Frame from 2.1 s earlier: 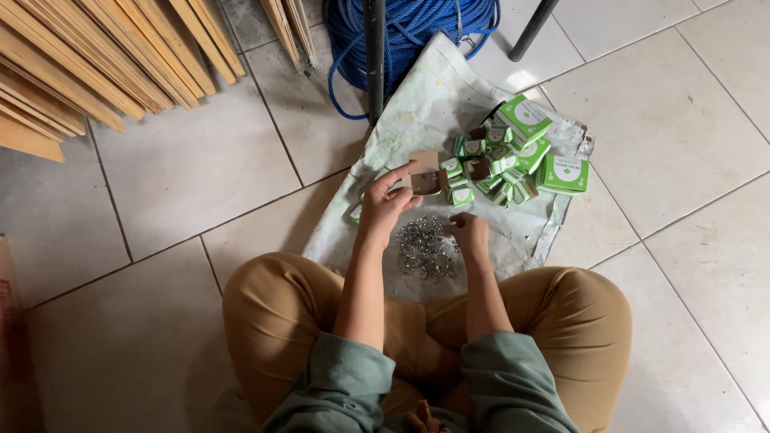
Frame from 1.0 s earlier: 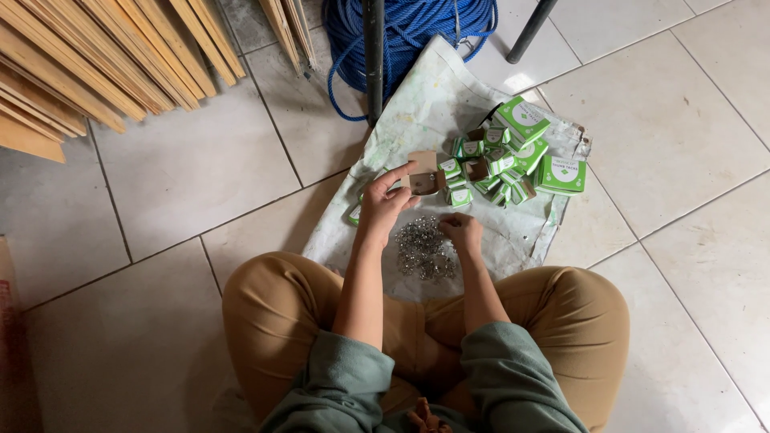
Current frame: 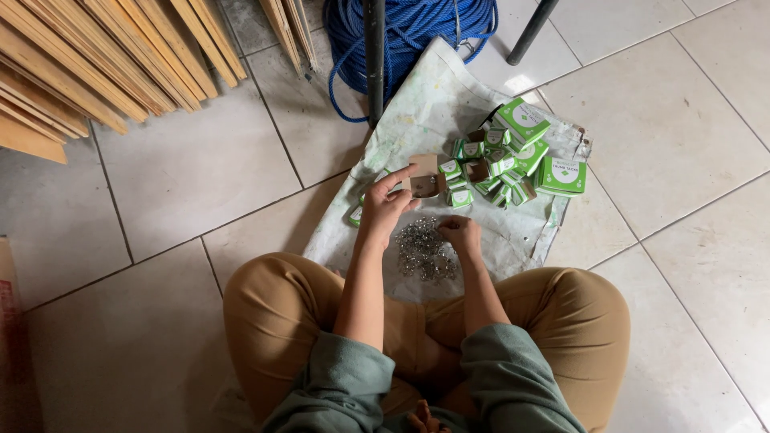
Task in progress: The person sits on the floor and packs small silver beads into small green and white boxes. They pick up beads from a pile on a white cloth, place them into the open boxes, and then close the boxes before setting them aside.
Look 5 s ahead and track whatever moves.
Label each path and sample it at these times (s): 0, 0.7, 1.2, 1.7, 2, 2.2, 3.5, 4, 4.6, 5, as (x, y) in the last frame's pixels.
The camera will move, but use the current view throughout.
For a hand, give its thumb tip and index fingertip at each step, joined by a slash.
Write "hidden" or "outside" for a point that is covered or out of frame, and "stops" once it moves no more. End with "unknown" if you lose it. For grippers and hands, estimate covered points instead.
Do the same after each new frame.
small green and white cardboard box: (423, 184) (424, 201) (440, 205) (427, 192) (427, 193) (427, 193) (445, 194) (432, 198) (451, 200) (446, 173)
left hand: (407, 196)/(412, 167) (409, 209)/(419, 185) (429, 207)/(434, 184) (411, 202)/(419, 173) (411, 204)/(419, 172) (411, 203)/(418, 173) (423, 206)/(433, 177) (418, 205)/(427, 177) (434, 204)/(443, 178) (427, 186)/(438, 154)
right hand: (440, 230)/(440, 225) (498, 175)/(470, 173) (489, 176)/(452, 163) (470, 227)/(471, 220) (456, 247)/(459, 241) (461, 244)/(459, 241) (466, 212)/(462, 214) (483, 194)/(473, 198) (464, 186)/(453, 175) (463, 216)/(461, 205)

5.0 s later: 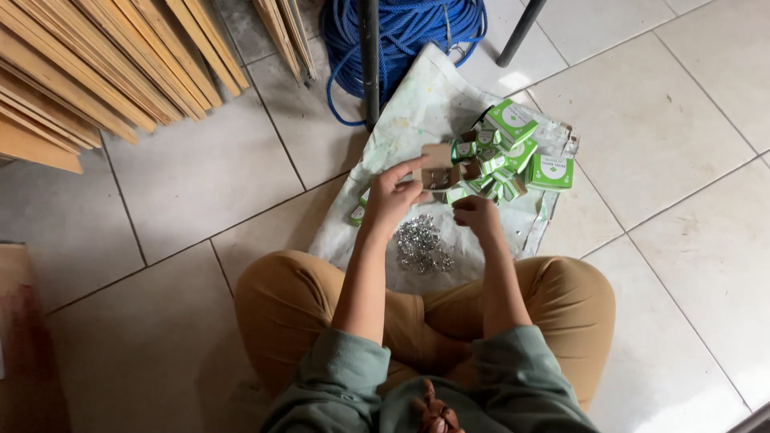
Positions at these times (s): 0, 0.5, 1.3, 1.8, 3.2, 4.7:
small green and white cardboard box: (436, 176) (486, 168) (453, 183) (443, 185) (413, 182) (411, 181)
left hand: (419, 188)/(429, 158) (456, 172)/(476, 150) (431, 189)/(445, 166) (421, 190)/(435, 168) (394, 190)/(407, 166) (394, 189)/(406, 164)
right hand: (455, 213)/(453, 203) (434, 221)/(432, 218) (424, 227)/(424, 221) (424, 213)/(424, 209) (466, 189)/(459, 171) (421, 214)/(432, 197)

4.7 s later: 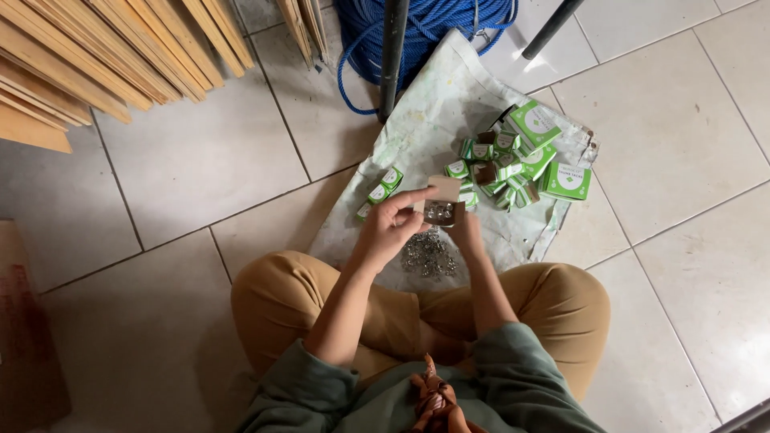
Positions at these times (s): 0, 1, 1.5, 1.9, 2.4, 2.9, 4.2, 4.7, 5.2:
small green and white cardboard box: (439, 209) (450, 215) (453, 216) (452, 217) (450, 219) (449, 219) (432, 210) (435, 209) (427, 203)
left hand: (420, 216)/(435, 191) (428, 221)/(444, 197) (431, 222)/(445, 198) (429, 222)/(445, 199) (427, 224)/(442, 201) (425, 223)/(440, 201) (413, 217)/(425, 192) (413, 215)/(424, 190) (409, 211)/(418, 184)
right hand: (436, 222)/(449, 205) (439, 217)/(445, 216) (453, 204)/(450, 210) (465, 203)/(453, 212) (448, 226)/(455, 226) (460, 209)/(453, 216) (509, 165)/(460, 159) (529, 175)/(465, 151) (446, 218)/(446, 221)

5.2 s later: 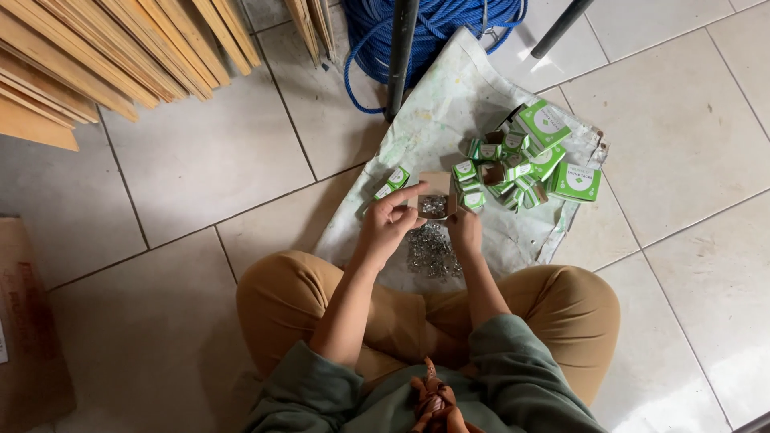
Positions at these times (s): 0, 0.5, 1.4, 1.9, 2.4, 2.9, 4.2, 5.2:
small green and white cardboard box: (433, 203) (434, 204) (437, 208) (438, 210) (446, 214) (436, 199) (432, 203) (430, 207)
left hand: (414, 211)/(424, 184) (413, 211)/(425, 184) (419, 215)/(432, 190) (419, 216)/(433, 191) (424, 219)/(437, 195) (414, 212)/(420, 179) (415, 211)/(423, 181) (411, 213)/(423, 187)
right hand: (451, 218)/(450, 221) (457, 221)/(453, 211) (444, 226)/(447, 225) (455, 219)/(458, 216) (459, 204)/(442, 198) (469, 209)/(466, 199) (457, 219)/(453, 210) (441, 206)/(432, 203)

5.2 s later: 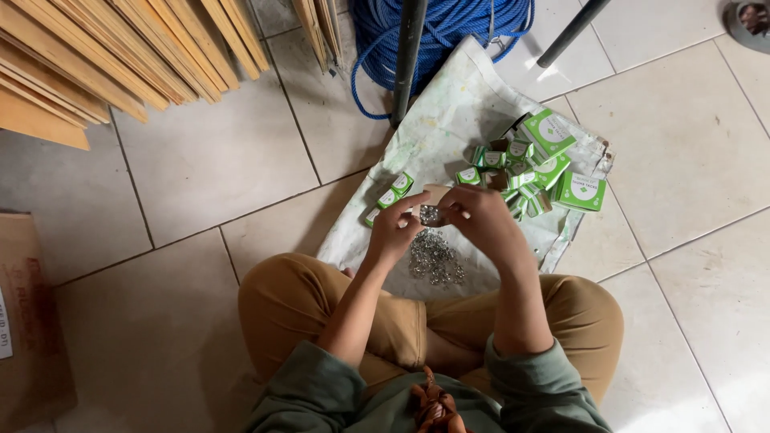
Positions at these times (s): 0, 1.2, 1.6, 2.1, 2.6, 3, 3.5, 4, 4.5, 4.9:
small green and white cardboard box: (433, 213) (444, 209) (448, 214) (444, 218) (449, 221) (451, 219) (456, 217) (454, 222) stops
left hand: (414, 219)/(427, 193) (427, 218)/(437, 186) (427, 217)/(437, 195) (431, 220)/(434, 200) (441, 236)/(449, 208) (445, 230)/(452, 207) (446, 229)/(455, 215) (442, 231)/(447, 218) (448, 240)/(446, 221) (453, 246)/(451, 228)
right hand: (445, 213)/(435, 209) (472, 207)/(462, 197) (457, 218)/(460, 202) (455, 224)/(454, 203) (460, 228)/(459, 213) (461, 225)/(463, 214) (463, 221)/(463, 219) (460, 239)/(464, 225) stops

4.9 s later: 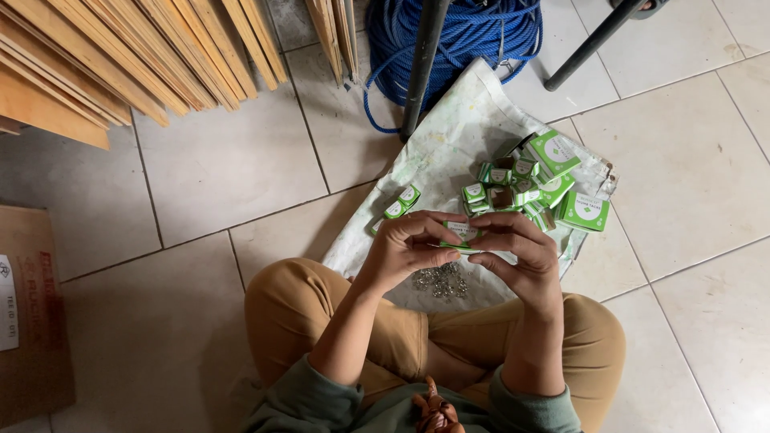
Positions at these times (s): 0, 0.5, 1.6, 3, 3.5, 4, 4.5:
small green and white cardboard box: (460, 236) (451, 222) (452, 252) (452, 272) (450, 241) (426, 187) (382, 207)
left hand: (460, 258)/(459, 241) (450, 245)/(445, 215) (443, 263)/(449, 236) (447, 279)/(458, 258) (439, 237)/(441, 232) (428, 197)/(426, 182) (383, 211)/(386, 199)
right hand: (466, 257)/(469, 242) (463, 244)/(485, 206) (474, 251)/(471, 248) (475, 277)/(467, 282) (450, 255)/(455, 241) (436, 193)/(441, 187) (387, 229)/(390, 226)

